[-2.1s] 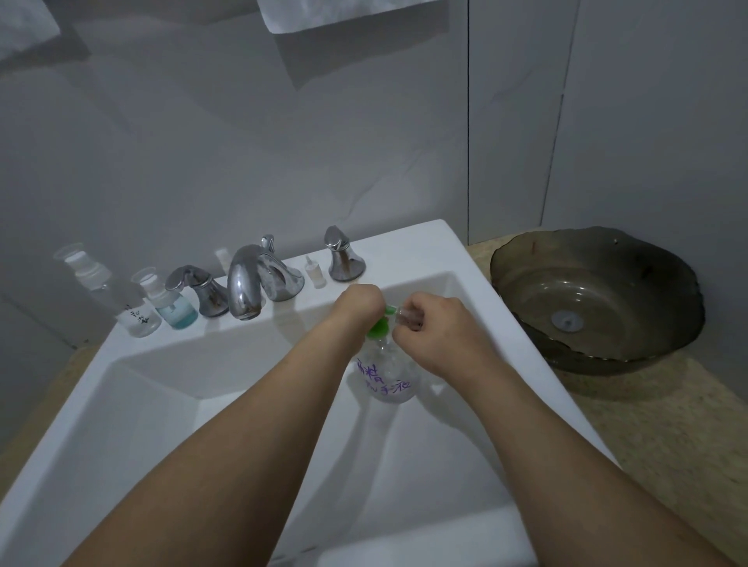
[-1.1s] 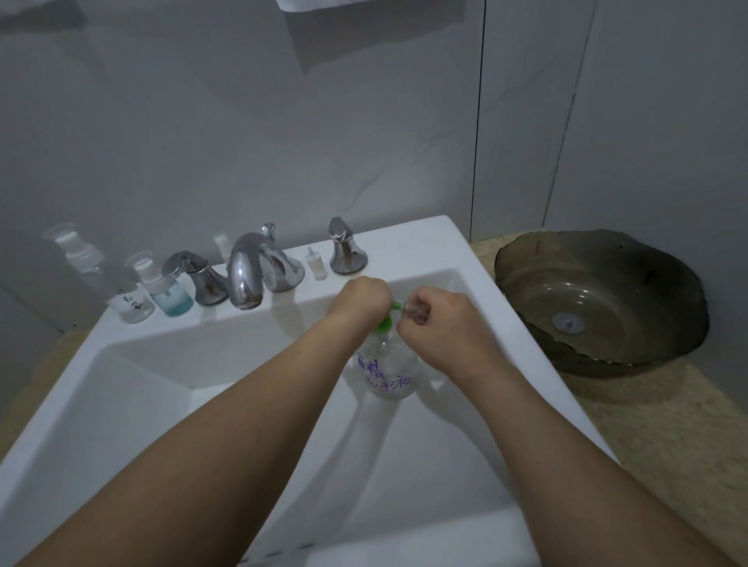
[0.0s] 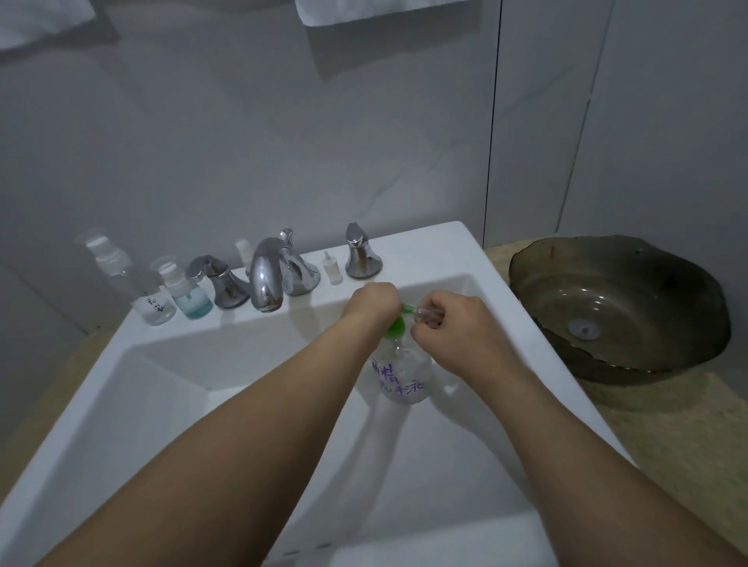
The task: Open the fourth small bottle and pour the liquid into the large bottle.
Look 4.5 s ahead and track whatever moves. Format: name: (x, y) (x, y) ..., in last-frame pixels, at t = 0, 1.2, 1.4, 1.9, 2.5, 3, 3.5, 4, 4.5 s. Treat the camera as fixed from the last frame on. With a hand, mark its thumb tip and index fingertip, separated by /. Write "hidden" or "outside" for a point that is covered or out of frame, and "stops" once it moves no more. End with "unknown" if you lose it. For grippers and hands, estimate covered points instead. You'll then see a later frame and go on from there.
left hand: (386, 310)/(392, 315) (391, 270)/(381, 336) (385, 271)/(378, 335) (376, 313)/(385, 335) (374, 292)/(382, 325) (376, 296)/(384, 324) (375, 286)/(383, 321) (377, 279)/(384, 318) (374, 307)/(385, 330)

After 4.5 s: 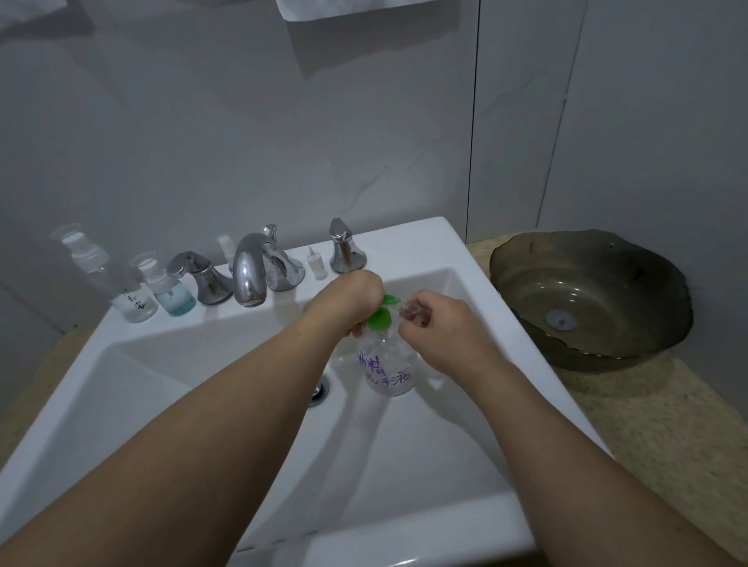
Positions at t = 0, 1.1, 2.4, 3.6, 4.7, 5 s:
small clear spray bottle: (415, 312) (414, 312) (412, 310) (414, 310) (437, 275) (434, 274)
left hand: (358, 302)/(369, 324) (361, 306)/(373, 320) (368, 276)/(369, 313) (361, 260)/(371, 310) (332, 271)/(308, 272) (324, 271)/(308, 265)
right hand: (406, 322)/(403, 319) (409, 324)/(403, 319) (406, 324)/(402, 319) (408, 323)/(404, 316) (418, 277)/(425, 280) (415, 274)/(419, 273)

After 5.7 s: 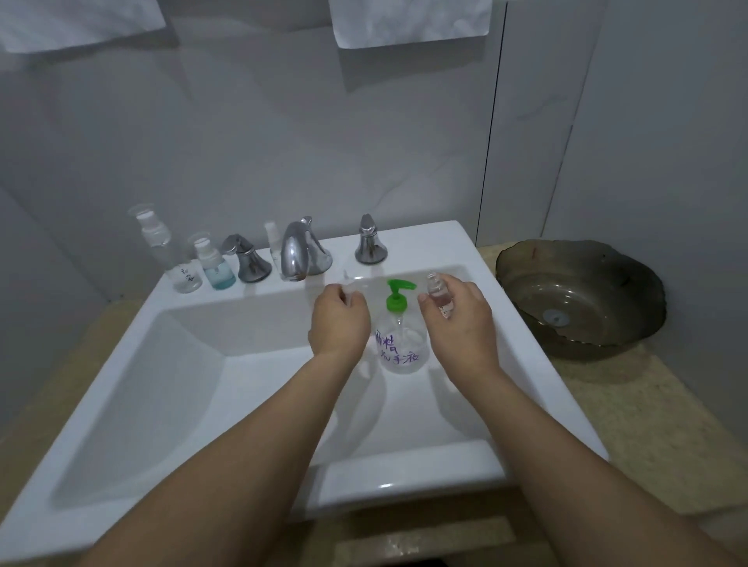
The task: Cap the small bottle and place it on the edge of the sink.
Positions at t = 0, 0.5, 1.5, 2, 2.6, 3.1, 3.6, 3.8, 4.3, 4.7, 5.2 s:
small clear spray bottle: (441, 295) (380, 353) (376, 361) (377, 364) (376, 364) (376, 366) (376, 365) (377, 365) (371, 365) (353, 294) hidden
white spray cap: (345, 292) (318, 351) (334, 359) (346, 366) (343, 364) (349, 369) (350, 366) (346, 364) (342, 362) (349, 289) hidden
left hand: (351, 290)/(352, 303) (309, 354)/(313, 351) (322, 334)/(320, 367) (336, 341)/(324, 383) (340, 358)/(344, 357) (341, 349)/(339, 367) (345, 357)/(345, 363) (347, 366)/(348, 361) (353, 363)/(350, 362) (352, 289)/(350, 290) (347, 215)/(344, 201)
right hand: (424, 291)/(430, 276) (362, 375)/(362, 367) (370, 379)/(364, 369) (362, 378)/(357, 374) (361, 380)/(355, 373) (361, 381)/(358, 371) (363, 381)/(358, 372) (365, 379)/(360, 370) (360, 378)/(357, 374) (380, 341)/(395, 291) (381, 288)/(408, 226)

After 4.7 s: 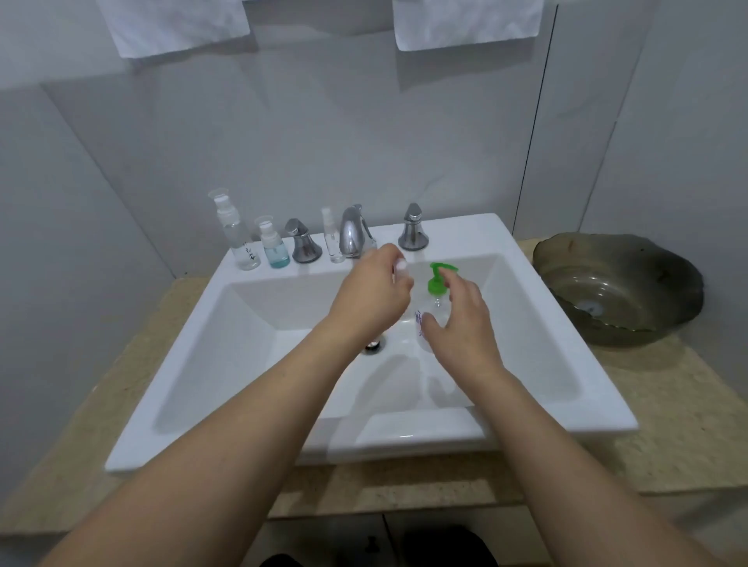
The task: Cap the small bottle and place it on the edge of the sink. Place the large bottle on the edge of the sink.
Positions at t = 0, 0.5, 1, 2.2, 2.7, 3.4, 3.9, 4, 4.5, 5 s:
large clear bottle with green pump: (435, 313) (435, 313) (435, 313) (435, 313) (439, 309) (457, 245) (483, 199) stops
small clear spray bottle: (401, 270) hidden hidden hidden (391, 231) stops
white spray cap: (400, 264) hidden hidden hidden (388, 209) stops
left hand: (404, 263)/(401, 264) (400, 198)/(397, 186) (396, 210)/(401, 204) (406, 204)/(392, 187) (439, 309)/(425, 280) (459, 262)/(441, 229) (492, 197)/(464, 177) (488, 207)/(462, 188) (474, 232)/(449, 203) (409, 222)/(413, 236)
right hand: (425, 312)/(440, 268) (428, 264)/(456, 210) (421, 261)/(449, 207) (437, 271)/(471, 219) (450, 331)/(463, 296) (471, 269)/(464, 252) (504, 192)/(490, 189) (505, 205)/(489, 205) (499, 220)/(503, 209) (464, 194)/(465, 169)

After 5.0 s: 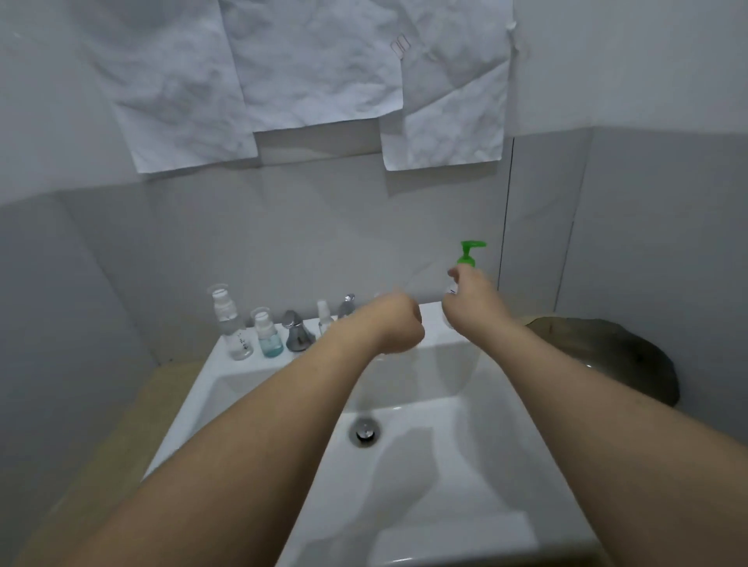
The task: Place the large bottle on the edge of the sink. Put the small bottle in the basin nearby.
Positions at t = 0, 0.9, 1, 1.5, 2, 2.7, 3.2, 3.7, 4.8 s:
small clear spray bottle: (382, 322) (379, 322) (378, 317) (441, 235) (595, 311) (586, 356) stops
white spray cap: (378, 301) (375, 300) (376, 293) (446, 206) (602, 283) (589, 335) stops
small clear spray bottle: (325, 317) (327, 330) (326, 327) (397, 236) (563, 312) (564, 354) (564, 352) (564, 352) hidden
left hand: (404, 324)/(407, 335) (314, 303)/(324, 302) (312, 296)/(321, 295) (375, 200)/(386, 197) (547, 277)/(551, 275) (556, 331)/(556, 330) (564, 315)/(556, 303) (498, 252)/(487, 237) (219, 303)/(208, 299)
right hand: (451, 295)/(450, 270) (385, 295)/(381, 297) (385, 290)/(381, 291) (445, 209)/(450, 216) (598, 287)/(607, 289) (589, 328)/(593, 335) (594, 327)/(599, 304) (533, 263)/(543, 229) (256, 321)/(270, 286)

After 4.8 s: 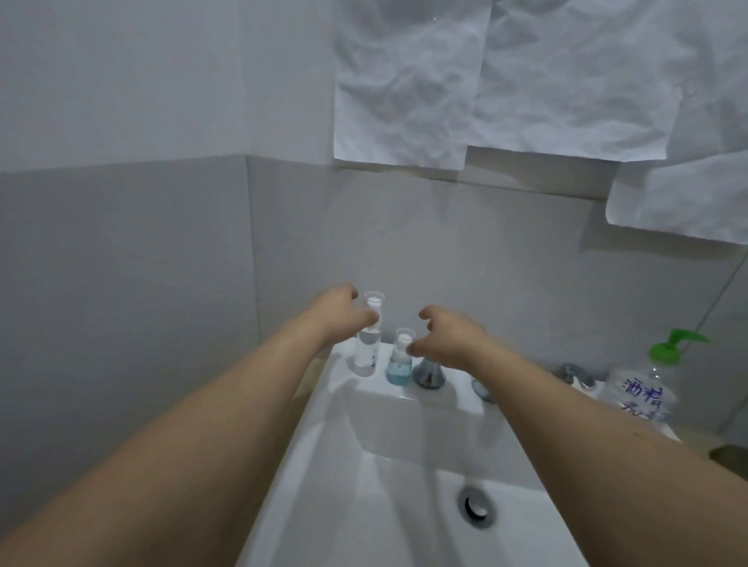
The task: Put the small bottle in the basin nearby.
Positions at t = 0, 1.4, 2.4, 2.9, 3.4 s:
tall clear pump bottle: (368, 337) (542, 277) outside outside outside
small bottle of blue liquid: (400, 361) (599, 327) outside outside outside
left hand: (376, 315)/(358, 304) (569, 218)/(543, 212) outside outside outside
right hand: (407, 345)/(421, 310) (602, 295)/(627, 295) outside outside outside

